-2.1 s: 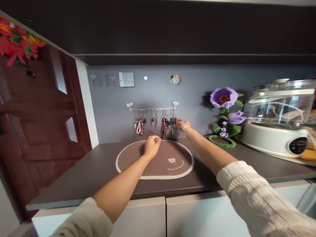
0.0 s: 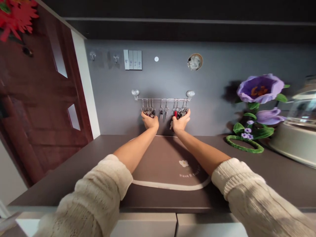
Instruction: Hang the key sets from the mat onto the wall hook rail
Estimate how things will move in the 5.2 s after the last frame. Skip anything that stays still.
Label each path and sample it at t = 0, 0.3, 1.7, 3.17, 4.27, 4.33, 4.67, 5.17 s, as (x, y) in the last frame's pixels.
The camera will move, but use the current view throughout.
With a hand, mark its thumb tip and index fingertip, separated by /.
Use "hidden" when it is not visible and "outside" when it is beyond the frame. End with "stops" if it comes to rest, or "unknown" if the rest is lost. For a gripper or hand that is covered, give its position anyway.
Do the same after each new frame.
key set with pink loop strap: (146, 114) (144, 113) (146, 92) (129, 153) stops
key with round black fob: (152, 113) (152, 113) (152, 113) (148, 107) (151, 151) stops
black-headed key set: (161, 113) (161, 113) (161, 113) (166, 109) (163, 147) stops
silver keys on ring: (166, 113) (166, 113) (166, 113) (164, 115) (169, 152) stops
key bunch with red fobs: (179, 115) (181, 115) (185, 101) (185, 159) stops
left hand: (156, 116)/(143, 112) (151, 116)/(146, 112) (151, 93)/(150, 96) (149, 109)/(150, 113) (158, 133)/(154, 132) (159, 128)/(152, 130) (136, 122)/(135, 145) (135, 127)/(133, 148)
right hand: (175, 117)/(189, 109) (179, 117)/(191, 107) (181, 99)/(187, 94) (165, 111)/(164, 115) (177, 145)/(175, 143) (177, 139)/(176, 139) (192, 119)/(193, 142) (191, 125)/(192, 147)

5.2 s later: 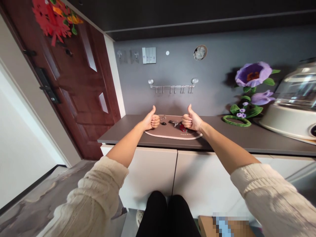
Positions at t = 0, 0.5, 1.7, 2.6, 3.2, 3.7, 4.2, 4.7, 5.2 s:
key set with pink loop strap: (149, 124) (149, 124) (151, 122) (156, 115) (159, 116) (157, 100) (153, 99) (154, 101) (155, 102)
left hand: (154, 105)/(153, 118) (156, 108)/(154, 109) (157, 113)/(157, 115) (159, 107)/(159, 108) (161, 106)/(161, 108) (147, 101)/(149, 106) (146, 102)/(146, 108) stops
right hand: (191, 104)/(191, 118) (168, 109)/(167, 106) (164, 115)/(163, 115) (162, 110)/(162, 110) (164, 107)/(164, 109) (162, 93)/(162, 95) (159, 92)/(158, 93) (158, 95)/(158, 95) (159, 96)/(158, 97)

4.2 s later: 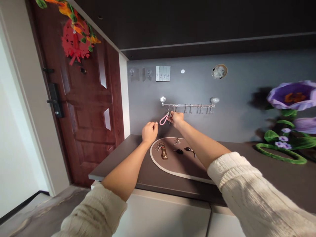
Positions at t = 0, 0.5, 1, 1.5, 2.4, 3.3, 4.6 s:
key set with brown strap: (163, 151) (163, 151) (163, 151) (163, 151) (163, 151) (169, 145) (175, 141)
left hand: (156, 123)/(156, 130) (156, 123)/(156, 130) (157, 124)/(156, 130) (164, 136)/(163, 137) (156, 145)/(157, 148) (168, 132)/(168, 134) (169, 136)/(170, 134)
right hand: (171, 112)/(171, 112) (170, 114)/(169, 115) (171, 116)/(170, 117) (172, 125)/(172, 123) (173, 138)/(170, 135) (171, 135)/(171, 134) (177, 129)/(175, 131)

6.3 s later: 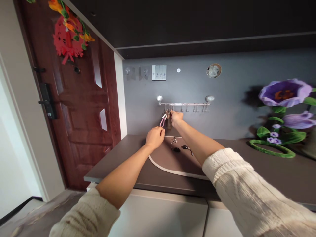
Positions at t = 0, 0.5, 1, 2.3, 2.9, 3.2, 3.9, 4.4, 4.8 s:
small silver key set: (174, 140) (174, 140) (174, 140) (173, 140) (171, 141) (170, 140) (168, 136) (173, 129) (175, 119)

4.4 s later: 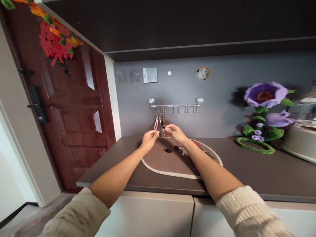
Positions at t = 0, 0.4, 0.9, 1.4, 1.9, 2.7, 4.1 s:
small silver key set: (163, 131) (166, 120) (163, 118) (162, 117) (163, 119) stops
key with round black fob: (168, 150) (168, 150) (168, 150) (168, 150) (168, 150) (168, 150) (169, 142)
left hand: (160, 132)/(160, 133) (159, 133)/(160, 135) (160, 133)/(160, 136) (159, 133)/(160, 135) (159, 133)/(160, 135) (166, 145)/(169, 145) (168, 139)/(169, 138)
right hand: (165, 128)/(167, 129) (168, 116)/(168, 117) (166, 114)/(165, 112) (165, 114)/(164, 113) (166, 116)/(165, 116) (171, 128)/(170, 128) (172, 140)/(171, 141)

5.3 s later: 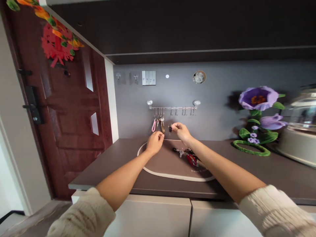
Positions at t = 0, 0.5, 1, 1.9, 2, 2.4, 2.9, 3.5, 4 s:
key with round black fob: (170, 129) (166, 116) (163, 117) stops
left hand: (163, 135)/(163, 137) (163, 136)/(164, 139) (163, 137)/(164, 139) (167, 142)/(168, 143) (168, 144)/(169, 144) (173, 150)/(175, 149) (174, 149)/(174, 151) (172, 144)/(173, 147) (172, 139)/(171, 140)
right hand: (172, 126)/(172, 128) (167, 116)/(167, 114) (166, 116)/(164, 115) (169, 123)/(169, 122) (171, 126)/(170, 125) (180, 138)/(179, 138) (180, 141)/(178, 140) (180, 142)/(177, 142) (177, 141)/(177, 141)

